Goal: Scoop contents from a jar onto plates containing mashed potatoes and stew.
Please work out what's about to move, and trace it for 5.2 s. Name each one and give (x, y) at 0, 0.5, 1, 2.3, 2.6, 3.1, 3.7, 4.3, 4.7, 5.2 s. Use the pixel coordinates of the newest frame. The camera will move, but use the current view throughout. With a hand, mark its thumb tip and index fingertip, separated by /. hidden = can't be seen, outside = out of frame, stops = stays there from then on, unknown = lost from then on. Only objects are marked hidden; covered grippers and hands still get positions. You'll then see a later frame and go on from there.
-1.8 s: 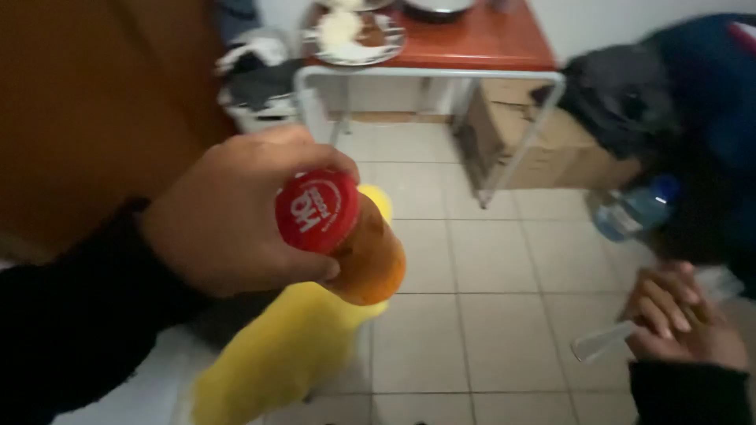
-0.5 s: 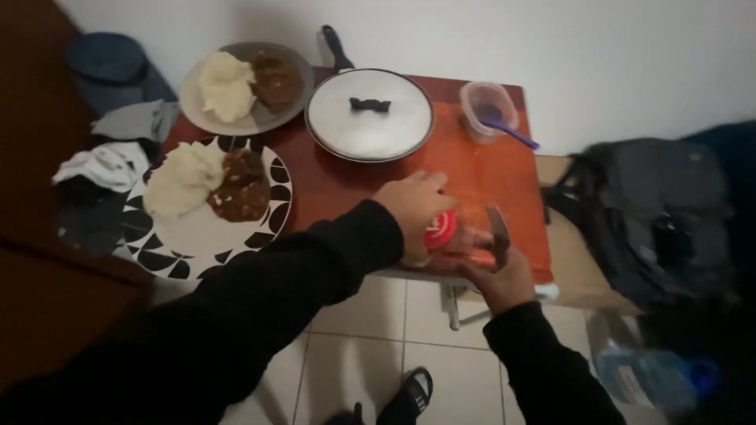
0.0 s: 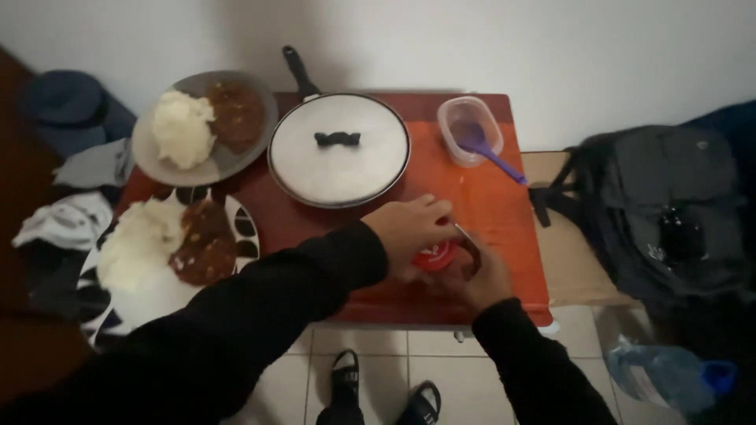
glass jar of orange relish: (435, 264) (452, 259) (452, 262) (442, 250) (447, 254) (441, 271) (440, 267) (438, 263) (421, 239) (415, 233)
red jar lid with yellow underside: (435, 254) (449, 230) (442, 226) (436, 231) (443, 235) (438, 245) (459, 214) (419, 218) (359, 207) (339, 210)
metal fork: (470, 248) (481, 248) (480, 244) (467, 225) stops
left hand: (424, 278)/(461, 236) (457, 267)/(478, 232) (462, 255)/(469, 220) (456, 256)/(458, 222) (461, 262)/(465, 225) (451, 275)/(465, 243) (473, 237)/(472, 225) (428, 265)/(445, 217) (356, 195)/(373, 194) (336, 220)/(351, 238)
right hand: (442, 272)/(455, 231) (451, 274)/(463, 241) (453, 277)/(458, 257) (466, 228)/(473, 222) (467, 233)/(474, 225) (432, 296)/(425, 238) (485, 251)/(486, 246) (449, 241)/(436, 226) (392, 265)/(429, 206) (470, 257)/(479, 234)

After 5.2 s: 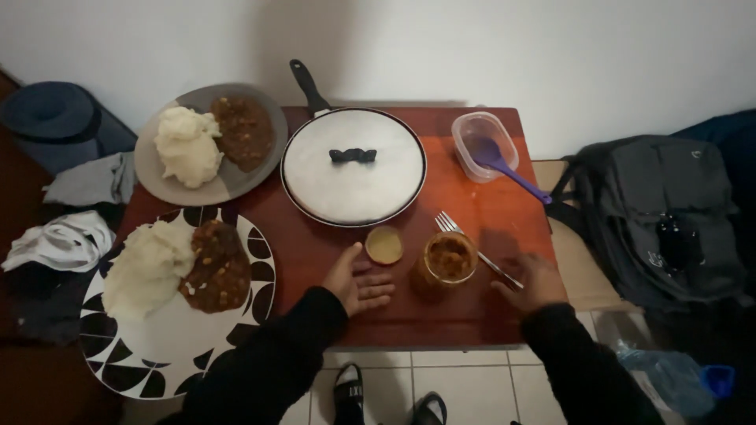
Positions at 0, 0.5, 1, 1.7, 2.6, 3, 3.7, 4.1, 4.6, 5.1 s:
glass jar of orange relish: (445, 264) (445, 264) (435, 258) (428, 259) (434, 265) (437, 266) (436, 262) (441, 262) stops
metal fork: (484, 257) (475, 255) (545, 258) (533, 236) (499, 282) (486, 259) (479, 281) (486, 273) (479, 287) (450, 283)
left hand: (359, 244)/(372, 262) (408, 299)/(387, 260) (452, 302)/(417, 219) (449, 291)/(425, 237) (452, 294)/(430, 242) (454, 295)/(432, 241) stops
right hand: (496, 286)/(506, 262) (485, 273)/(499, 268) (574, 291)/(567, 275) (567, 222)/(556, 215) (516, 270)/(512, 271) (502, 258)/(499, 253) (504, 267)/(496, 266) (493, 269)/(490, 262) (483, 293)/(477, 278) (498, 281)/(467, 273)

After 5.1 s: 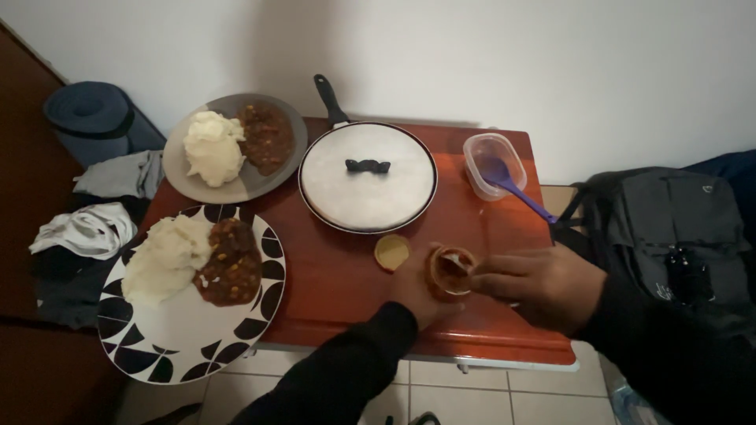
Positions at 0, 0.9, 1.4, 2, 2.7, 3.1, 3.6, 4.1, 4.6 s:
metal fork: (475, 275) (498, 255) (493, 265) (497, 268) (497, 256) (476, 231) (513, 215) (489, 250) (476, 255)
right hand: (506, 290)/(477, 280) (512, 238)/(512, 237) (508, 266)/(512, 258) (507, 273)/(519, 263) (518, 241)/(522, 229) (468, 210)/(480, 215) (516, 164)/(524, 190) (488, 233)/(492, 246) (478, 234)/(481, 234)

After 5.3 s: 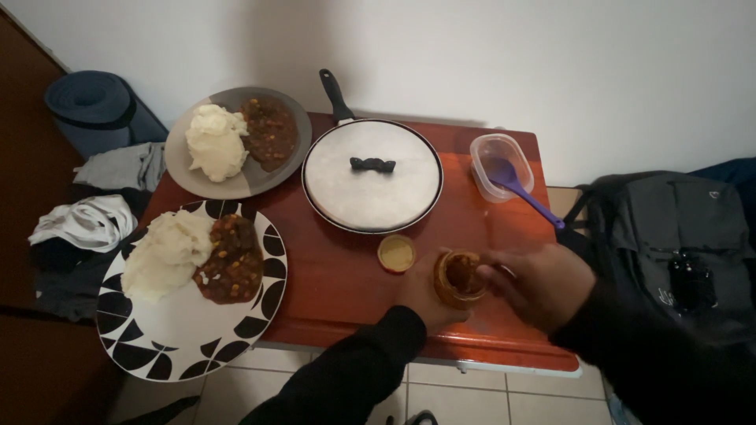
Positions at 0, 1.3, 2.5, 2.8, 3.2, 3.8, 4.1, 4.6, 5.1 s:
glass jar of orange relish: (459, 280) (456, 279) (468, 273) (466, 272) (440, 274) (319, 232) (267, 193) (223, 136) (233, 148)
metal fork: (491, 268) (477, 241) (555, 270) (569, 268) (566, 263) (427, 187) (401, 160) (365, 190) (346, 198)
left hand: (472, 313)/(461, 258) (475, 313)/(463, 260) (481, 304)/(461, 253) (482, 303)/(462, 254) (465, 303)/(438, 248) (345, 268)/(315, 207) (293, 229)/(268, 177) (249, 167)/(215, 121) (257, 178)/(230, 136)
right hand: (481, 277)/(482, 270) (462, 225)/(470, 245) (625, 244)/(590, 269) (648, 243)/(612, 266) (651, 234)/(615, 260) (506, 154)/(481, 179) (472, 142)/(449, 158) (391, 190)/(383, 188) (366, 231)/(350, 206)

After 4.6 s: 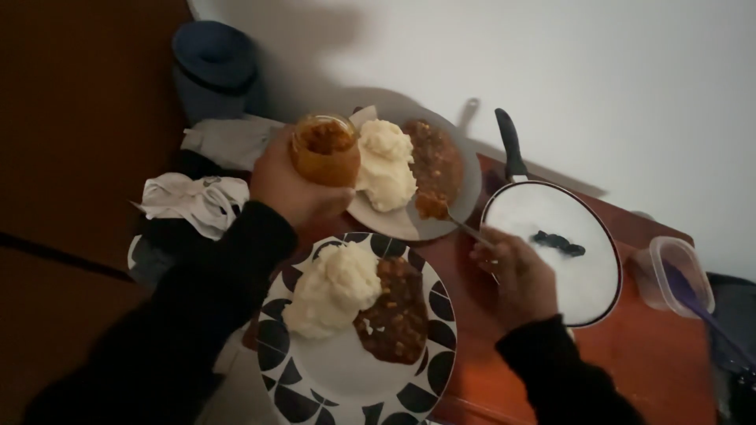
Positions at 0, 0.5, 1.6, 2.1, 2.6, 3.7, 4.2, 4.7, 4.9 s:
glass jar of orange relish: (326, 152) (331, 165) (335, 183) (337, 181) (341, 185) (355, 195) (370, 201) (380, 206) (377, 208)
metal fork: (469, 231) (438, 233) (439, 238) (453, 229) (461, 233) (486, 204) (447, 189) (448, 208) (445, 212)
left hand: (350, 192)/(318, 134) (354, 204)/(328, 151) (360, 222)/(326, 170) (364, 220)/(330, 167) (364, 223)/(334, 173) (371, 232)/(347, 181) (376, 241)/(358, 177) (380, 244)/(368, 187) (378, 244)/(365, 187)
right hand: (507, 240)/(488, 232) (457, 274)/(443, 243) (452, 275)/(456, 256) (463, 275)/(462, 251) (479, 264)/(471, 249) (524, 240)/(510, 228) (485, 195)/(474, 186) (482, 204)/(468, 210) (489, 207)/(477, 214)

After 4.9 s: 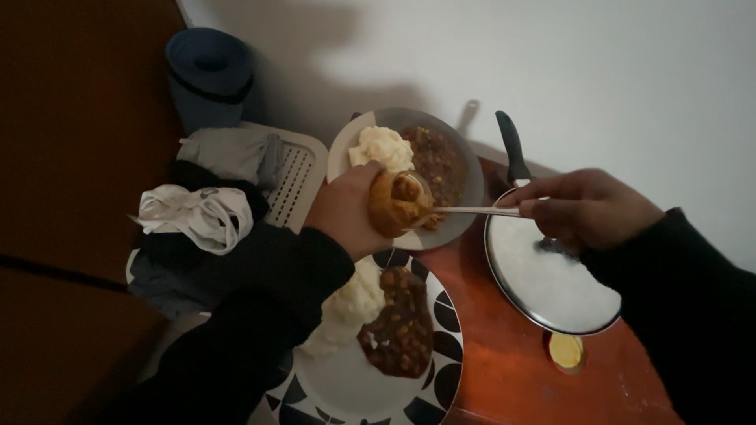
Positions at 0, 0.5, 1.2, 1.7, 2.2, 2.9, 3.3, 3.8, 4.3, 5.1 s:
glass jar of orange relish: (399, 203) (374, 191) (358, 181) (365, 185) (363, 203) (290, 261) (276, 278) (287, 248) (297, 247) (318, 235)
metal fork: (472, 210) (500, 195) (462, 251) (467, 244) (516, 237) (414, 231) (382, 310) (359, 321) (389, 315) (378, 302)
left hand: (399, 242)/(388, 181) (379, 232)/(362, 172) (370, 220)/(346, 166) (379, 225)/(353, 167) (391, 240)/(364, 174) (336, 301)/(288, 228) (317, 316)/(268, 250) (314, 291)/(268, 222) (322, 278)/(283, 213) (324, 269)/(303, 203)
right hand: (521, 207)/(507, 214) (554, 204)/(533, 210) (469, 300)/(478, 264) (470, 296)/(482, 260) (556, 306)/(550, 291) (535, 238)/(501, 224) (433, 335)/(413, 321) (394, 342)/(379, 333) (426, 336)/(411, 333) (396, 353)/(368, 315)

